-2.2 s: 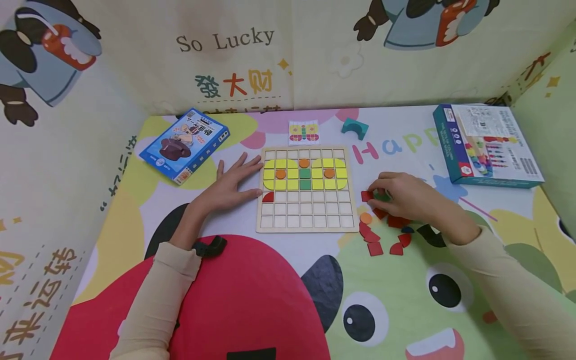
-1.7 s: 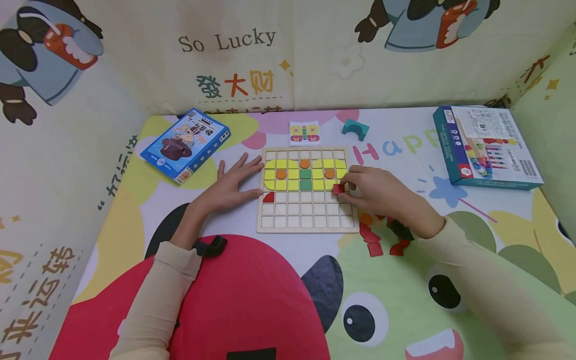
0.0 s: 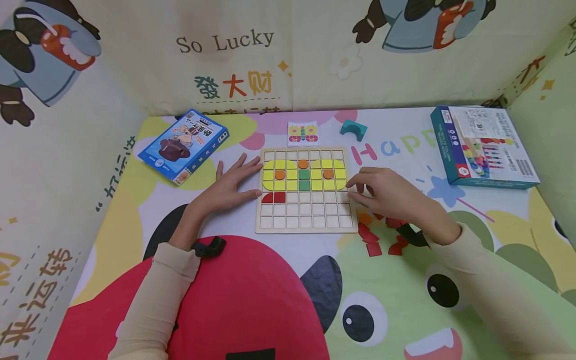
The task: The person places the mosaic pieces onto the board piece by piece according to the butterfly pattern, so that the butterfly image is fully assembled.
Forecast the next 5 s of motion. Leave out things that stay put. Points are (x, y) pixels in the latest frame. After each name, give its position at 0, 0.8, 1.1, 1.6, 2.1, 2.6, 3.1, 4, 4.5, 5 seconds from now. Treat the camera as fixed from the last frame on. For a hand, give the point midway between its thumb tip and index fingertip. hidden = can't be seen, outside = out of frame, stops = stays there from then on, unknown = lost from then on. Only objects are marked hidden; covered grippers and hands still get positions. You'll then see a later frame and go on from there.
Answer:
red square tile: (378, 216) (376, 209) (366, 202) (301, 195) (292, 197) stops
green square tile: (380, 197) (380, 197) (380, 197) (380, 197) (380, 197) (380, 197) (380, 196) (358, 192) (310, 194) (304, 196)
right hand: (349, 197) (377, 217) (365, 210) (302, 201) (291, 202) (324, 195) (377, 199) (362, 198) (311, 199) (306, 204)

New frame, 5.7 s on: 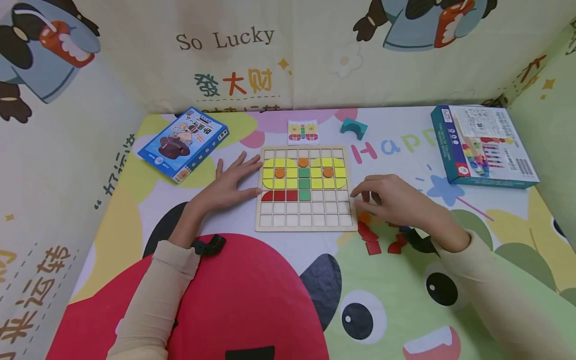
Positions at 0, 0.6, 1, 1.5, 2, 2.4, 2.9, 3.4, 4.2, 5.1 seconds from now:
red square tile: hidden (395, 219) (393, 218) (349, 197) (317, 194) stops
red square tile: (373, 247) (373, 247) (373, 247) (373, 247) (373, 247) (373, 247) (373, 247) (373, 248) (365, 225) (330, 195)
right hand: (354, 206) (396, 229) (394, 229) (352, 205) (318, 200) (327, 202) (370, 240) (381, 257) (370, 234) (334, 201)

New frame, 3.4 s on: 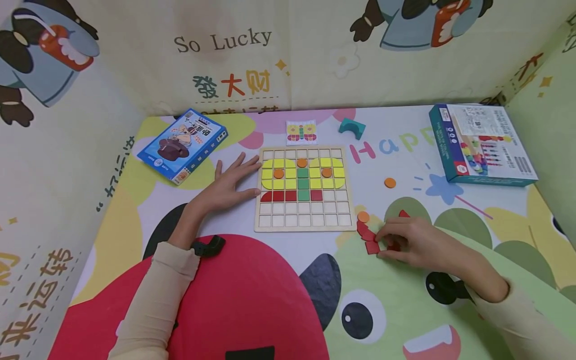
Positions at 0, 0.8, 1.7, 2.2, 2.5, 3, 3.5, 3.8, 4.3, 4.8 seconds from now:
red square tile: (372, 247) (363, 225) (329, 195) stops
red quarter-circle tile: (393, 248) (393, 248) (393, 248) (393, 248) (393, 248) (393, 248) (392, 245) (387, 237) (352, 198) (343, 193)
right hand: (380, 256) (368, 234) (333, 201) (341, 199) (361, 212) (384, 243) (396, 253) (391, 245) (354, 206) (344, 201)

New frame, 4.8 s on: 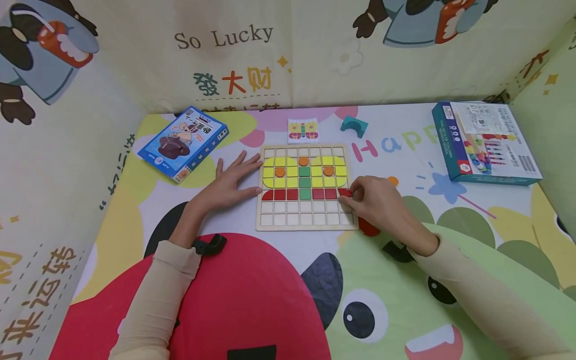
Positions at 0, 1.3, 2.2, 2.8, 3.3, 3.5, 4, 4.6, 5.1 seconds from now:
red quarter-circle tile: (363, 223) (363, 223) (363, 223) (363, 223) (364, 221) (354, 216) (285, 209) (267, 205) (267, 206)
right hand: (346, 200) (370, 212) (371, 236) (369, 234) (370, 230) (359, 226) (287, 217) (268, 211) (273, 210)

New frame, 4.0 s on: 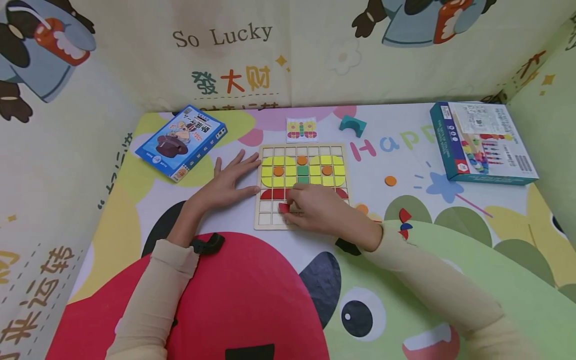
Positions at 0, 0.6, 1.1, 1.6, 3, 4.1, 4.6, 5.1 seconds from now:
red quarter-circle tile: (284, 208) (265, 204) stops
orange round tile: (362, 209) (362, 209) (362, 209) hidden (292, 204) (278, 205) stops
right hand: (286, 217) (266, 211) (271, 209) (331, 201) (293, 210) (300, 208) (357, 208) (375, 232)

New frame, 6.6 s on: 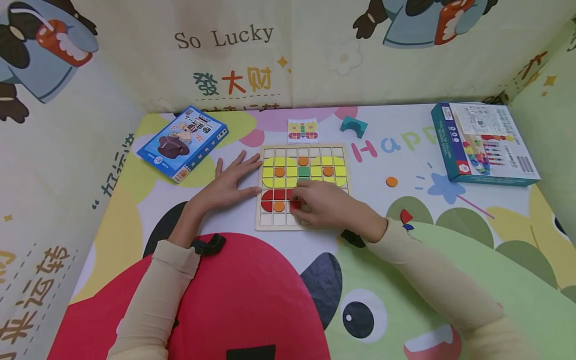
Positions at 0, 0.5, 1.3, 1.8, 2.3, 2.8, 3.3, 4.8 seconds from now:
small dark blue tile: (409, 227) (409, 227) (407, 227) (406, 227) (402, 224) (384, 212) (382, 210) (305, 204)
right hand: (292, 210) (290, 211) (339, 205) (406, 229) (403, 232) (385, 220) (384, 221) (305, 209)

